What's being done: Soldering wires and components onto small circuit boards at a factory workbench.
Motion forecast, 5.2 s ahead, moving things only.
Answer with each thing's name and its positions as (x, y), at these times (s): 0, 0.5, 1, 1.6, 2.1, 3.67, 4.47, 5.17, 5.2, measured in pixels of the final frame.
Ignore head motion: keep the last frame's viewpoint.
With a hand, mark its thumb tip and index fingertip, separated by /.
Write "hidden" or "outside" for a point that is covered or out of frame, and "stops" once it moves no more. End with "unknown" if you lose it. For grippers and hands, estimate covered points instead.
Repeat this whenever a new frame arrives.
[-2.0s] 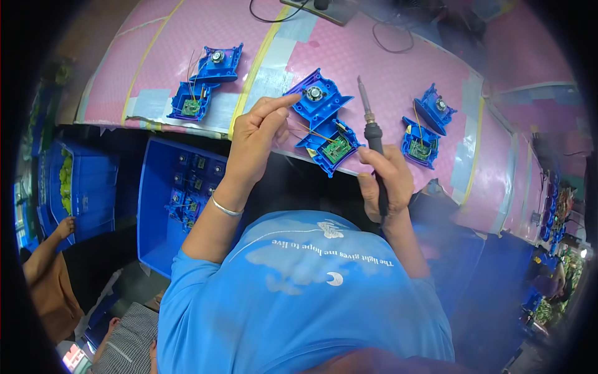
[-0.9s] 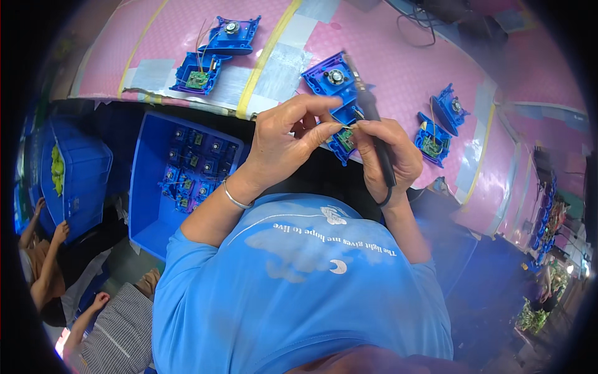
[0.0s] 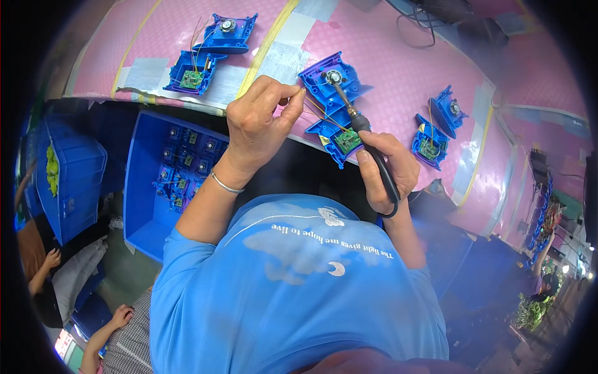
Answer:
black-handled soldering iron: (361, 124) (358, 123) (367, 122) (349, 120) (348, 119) (352, 120) (351, 117) (354, 120) (355, 121)
left hand: (299, 92)/(294, 93) (300, 92)/(294, 91) (296, 90)/(289, 91) (293, 92)/(287, 91) (290, 87)/(288, 84) (302, 108)/(306, 101) (303, 103)/(307, 95) stops
right hand: (363, 154)/(364, 135) (360, 150)/(360, 131) (369, 152)/(370, 132) (353, 144)/(348, 127) (352, 144)/(347, 127) (357, 145)/(353, 127) (355, 144)/(353, 127) (359, 148)/(356, 130) (360, 148)/(357, 129)

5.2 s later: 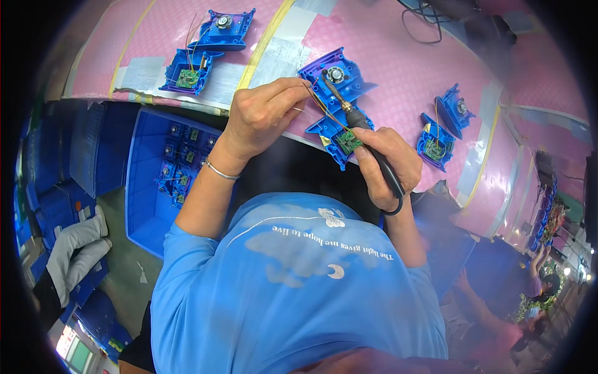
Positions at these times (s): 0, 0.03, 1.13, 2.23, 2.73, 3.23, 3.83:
black-handled soldering iron: (356, 120) (357, 120) (368, 128) (361, 118) (371, 121) (373, 121) (429, 140)
left hand: (300, 100)/(306, 93) (299, 100)/(305, 94) (318, 113)/(318, 104) (316, 103)/(325, 92) (317, 102)/(325, 92) (317, 101)/(325, 91) (298, 134)/(308, 114)
right hand: (361, 148)/(358, 130) (362, 148)/(360, 129) (369, 155)/(370, 137) (364, 144)/(363, 126) (374, 151)/(373, 134) (376, 151)/(376, 133) (420, 172)/(427, 155)

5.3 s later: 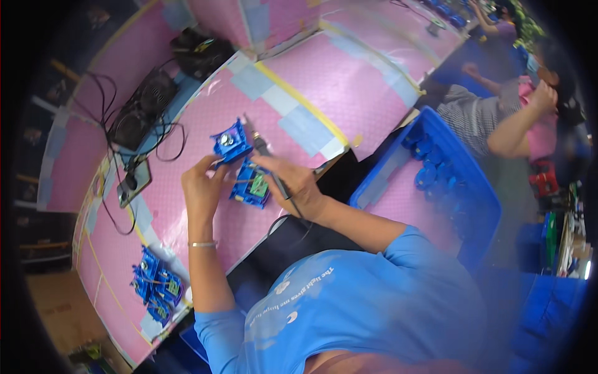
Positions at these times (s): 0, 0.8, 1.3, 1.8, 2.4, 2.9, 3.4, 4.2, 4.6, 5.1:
black-handled soldering iron: (264, 155) (225, 216) (227, 232) (223, 240) (219, 240) (221, 236) (216, 242) stops
blue plastic housing with speaker and circuit board: (241, 163) (158, 276) stops
left hand: (225, 164)/(219, 156) (189, 257)/(185, 243) (190, 254)/(177, 248) (194, 255)/(181, 250) (195, 254)/(181, 249) (195, 251)/(182, 245) (194, 259)/(180, 254) (195, 253)/(183, 245) (203, 263)/(193, 258) (204, 257)/(196, 254)
right hand: (268, 177)/(258, 159) (244, 237)/(229, 231) (248, 242)/(232, 233) (243, 246)/(226, 242) (239, 249)/(223, 243) (242, 247)/(225, 241) (235, 248)/(220, 244) (234, 249)/(221, 245) (234, 249)/(219, 242) (235, 248)/(219, 240)

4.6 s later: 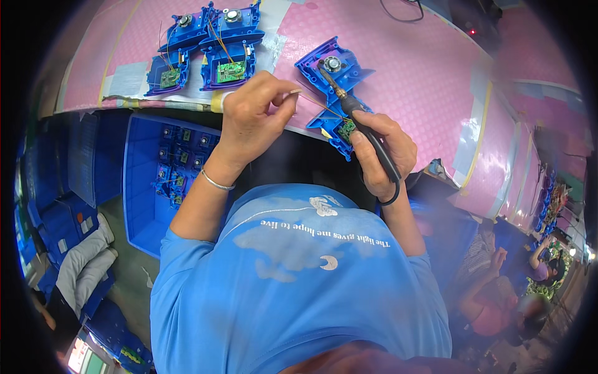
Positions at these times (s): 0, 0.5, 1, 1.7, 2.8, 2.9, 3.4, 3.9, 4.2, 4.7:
black-handled soldering iron: (351, 106) (354, 107) (350, 106) (349, 105) (360, 109) (361, 109) (367, 113) (363, 110) stops
left hand: (290, 95)/(296, 82) (304, 94)/(311, 85) (302, 94)/(312, 79) (300, 93)/(309, 81) (287, 86)/(300, 77) (279, 89)/(296, 81) (308, 105)/(316, 95) (316, 97)/(326, 81) stops
right hand: (356, 135)/(359, 113) (359, 137)/(362, 113) (356, 134)/(358, 113) (355, 133)/(357, 113) (365, 139)/(369, 116) (367, 140)/(370, 119) (373, 144)/(376, 121) (370, 140)/(372, 119) stops

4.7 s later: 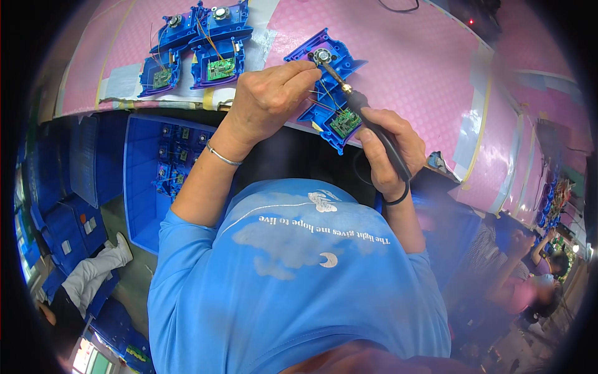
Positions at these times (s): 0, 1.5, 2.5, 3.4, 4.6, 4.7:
black-handled soldering iron: (357, 101) (391, 96) (432, 123) hidden hidden hidden
blue plastic housing with speaker and circuit board: (221, 42) (221, 42) (227, 34) (228, 10) (171, 185) (171, 185)
left hand: (308, 86)/(318, 73) (356, 162)/(369, 152) (234, 58)/(228, 42) (256, 48)/(246, 43) (180, 182)/(171, 175) (181, 183)/(172, 177)
right hand: (364, 132)/(365, 110) (378, 123)/(379, 124) (409, 149)/(415, 147) (433, 158)/(432, 153) (423, 194)/(424, 188) (424, 193)/(423, 188)

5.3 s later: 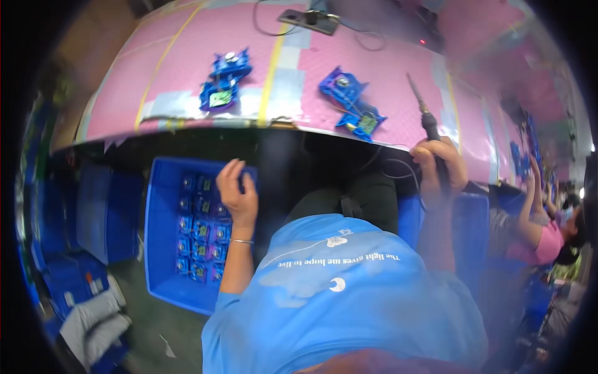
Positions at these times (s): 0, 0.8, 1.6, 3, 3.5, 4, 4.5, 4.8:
black-handled soldering iron: (430, 124) (448, 132) (430, 123) (420, 119) (415, 113) (406, 117) (389, 121) (383, 120)
blue plastic housing with speaker and circuit board: (351, 105) (340, 98) (259, 88) (363, 118) (356, 113) (354, 118) stops
left hand: (245, 174)/(242, 162) (315, 103)/(327, 100) (232, 85)/(236, 77) (357, 110)/(366, 101) (332, 106)/(350, 97) (332, 115)/(345, 102) (340, 108)/(348, 100) (340, 109)/(349, 100)
right hand: (420, 148)/(424, 148) (436, 152)/(441, 151) (422, 146)/(424, 144) (414, 139)/(417, 138) (402, 133)/(412, 132) (401, 140)/(406, 135) (384, 146)/(391, 139) (378, 145)/(386, 139)

